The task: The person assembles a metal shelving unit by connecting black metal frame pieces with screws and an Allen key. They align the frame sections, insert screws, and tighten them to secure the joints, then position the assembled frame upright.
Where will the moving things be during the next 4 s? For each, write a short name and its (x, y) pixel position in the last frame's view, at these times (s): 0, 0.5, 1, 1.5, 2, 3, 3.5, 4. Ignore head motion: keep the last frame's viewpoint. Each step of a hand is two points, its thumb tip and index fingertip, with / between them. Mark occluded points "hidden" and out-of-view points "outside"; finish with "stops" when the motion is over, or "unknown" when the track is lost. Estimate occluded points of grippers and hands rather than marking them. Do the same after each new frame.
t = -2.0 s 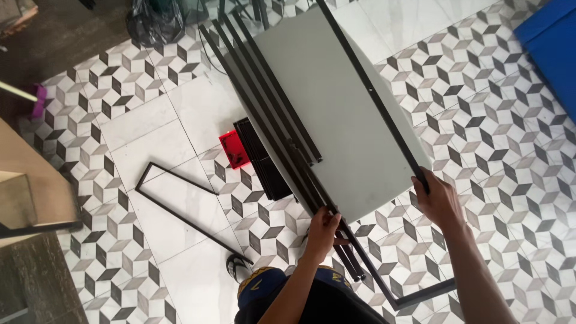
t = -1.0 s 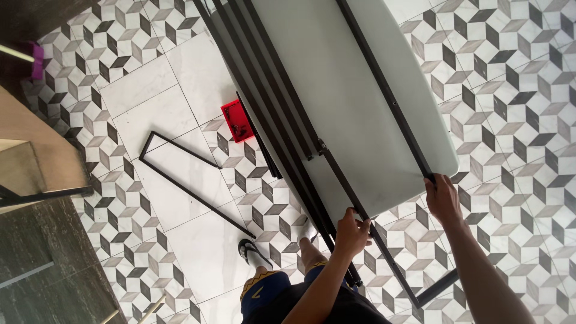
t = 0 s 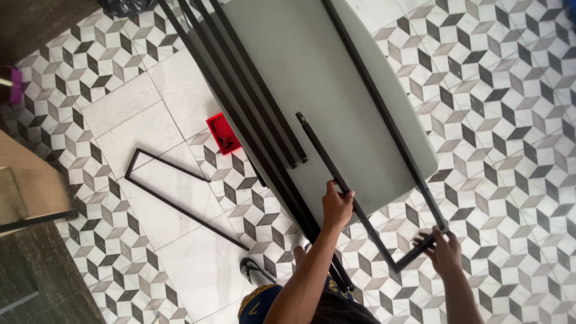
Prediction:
black U-shaped metal frame piece: (383, 108) (386, 101) (382, 91) (383, 86) (381, 93) (347, 174) stops
left hand: (353, 192)/(340, 184) (360, 208)/(348, 184) (354, 226)/(364, 200) (351, 223)/(364, 196) (347, 227)/(364, 199) outside outside (183, 317)/(188, 310)
right hand: (434, 229)/(435, 231) (434, 209)/(431, 211) (430, 201)/(429, 203) (404, 213)/(411, 210) (401, 217)/(403, 216) (354, 287)/(358, 294) (274, 311)/(272, 308) (207, 273)/(208, 270)

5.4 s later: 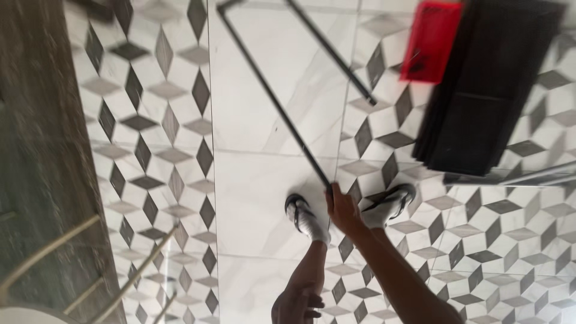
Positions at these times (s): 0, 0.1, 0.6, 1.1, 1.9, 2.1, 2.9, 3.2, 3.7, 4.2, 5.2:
black U-shaped metal frame piece: (277, 105) (284, 148) (290, 211) (484, 210) (566, 297) (551, 287) (554, 259) (557, 257) (568, 259) (573, 257) (559, 250)
left hand: (305, 289)/(308, 281) (305, 296)/(303, 286) (351, 312)/(323, 274) outside outside outside outside outside outside outside outside
right hand: (326, 193)/(331, 188) (343, 241)/(349, 235) outside outside outside outside outside outside outside outside outside

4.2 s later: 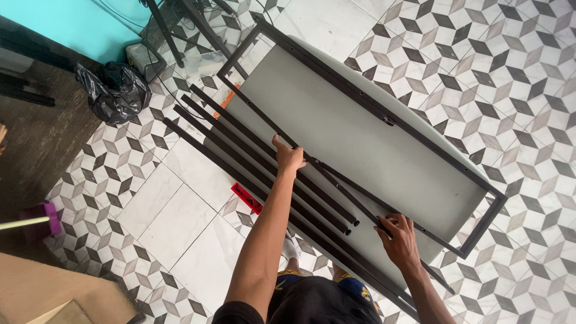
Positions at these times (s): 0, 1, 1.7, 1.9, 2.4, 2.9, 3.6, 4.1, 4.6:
black U-shaped metal frame piece: (385, 112) (385, 112) (385, 112) (385, 112) (385, 112) (382, 96) (370, 84) (348, 70) (333, 58)
black U-shaped metal frame piece: (324, 173) (322, 174) (319, 172) (318, 173) (308, 171) (308, 162) (298, 150) (277, 135) (277, 128)
left hand: (300, 151)/(276, 134) (304, 166)/(301, 153) (307, 164)/(299, 148) (304, 164)/(296, 149) (322, 166)/(320, 154) (332, 163)/(333, 159) (319, 151)/(322, 145) (303, 140)/(306, 131) (297, 128)/(298, 119)
right hand: (375, 230)/(378, 219) (377, 229)/(376, 215) (371, 225)/(369, 212) (368, 225)/(366, 212) (415, 232)/(413, 218) (433, 234)/(431, 223) (420, 223)/(418, 212) (456, 209)/(458, 199) (439, 181)/(443, 170)

